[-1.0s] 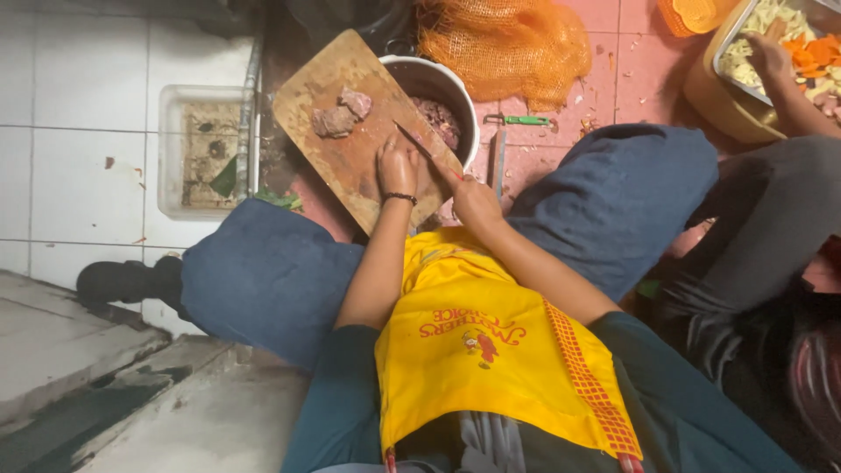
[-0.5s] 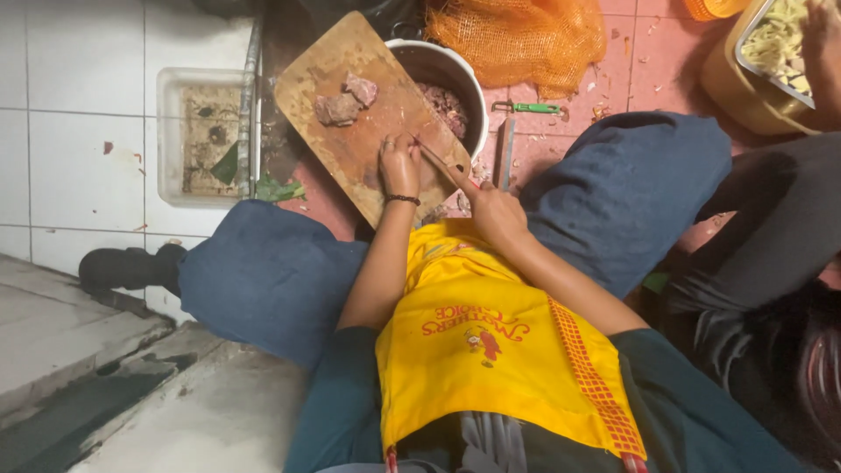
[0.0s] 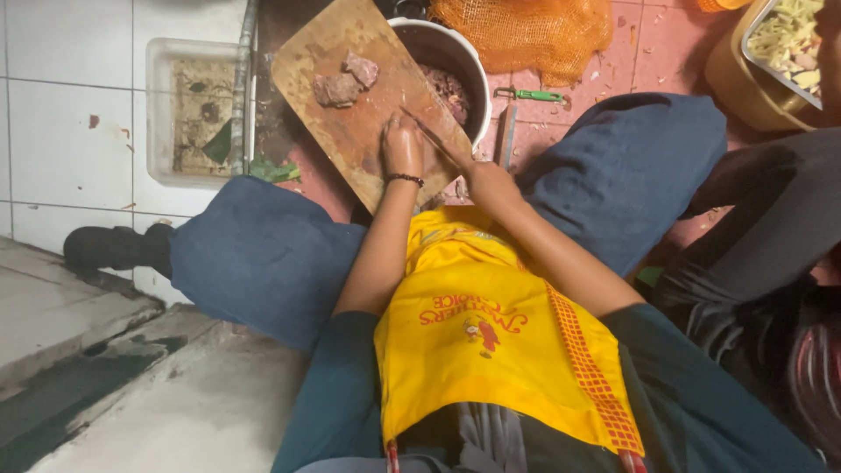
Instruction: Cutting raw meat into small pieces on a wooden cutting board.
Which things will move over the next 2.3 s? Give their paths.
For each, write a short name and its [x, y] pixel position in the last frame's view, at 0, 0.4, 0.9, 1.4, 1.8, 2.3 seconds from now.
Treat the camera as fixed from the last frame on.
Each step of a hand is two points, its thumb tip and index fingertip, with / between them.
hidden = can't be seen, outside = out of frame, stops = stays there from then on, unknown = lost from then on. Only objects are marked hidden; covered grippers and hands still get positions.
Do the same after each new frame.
kitchen knife: [435, 139] [437, 146] [426, 135] [430, 146] [431, 150] [415, 138]
left hand: [417, 128]/[412, 122] [415, 125]/[411, 122] [408, 119]/[405, 120] [406, 123]/[398, 108] [405, 119]/[397, 122] [414, 141]/[406, 140]
right hand: [472, 177]/[448, 145] [473, 185]/[448, 150] [463, 174]/[438, 139] [463, 182]/[437, 145] [463, 186]/[437, 149] [457, 176]/[431, 142]

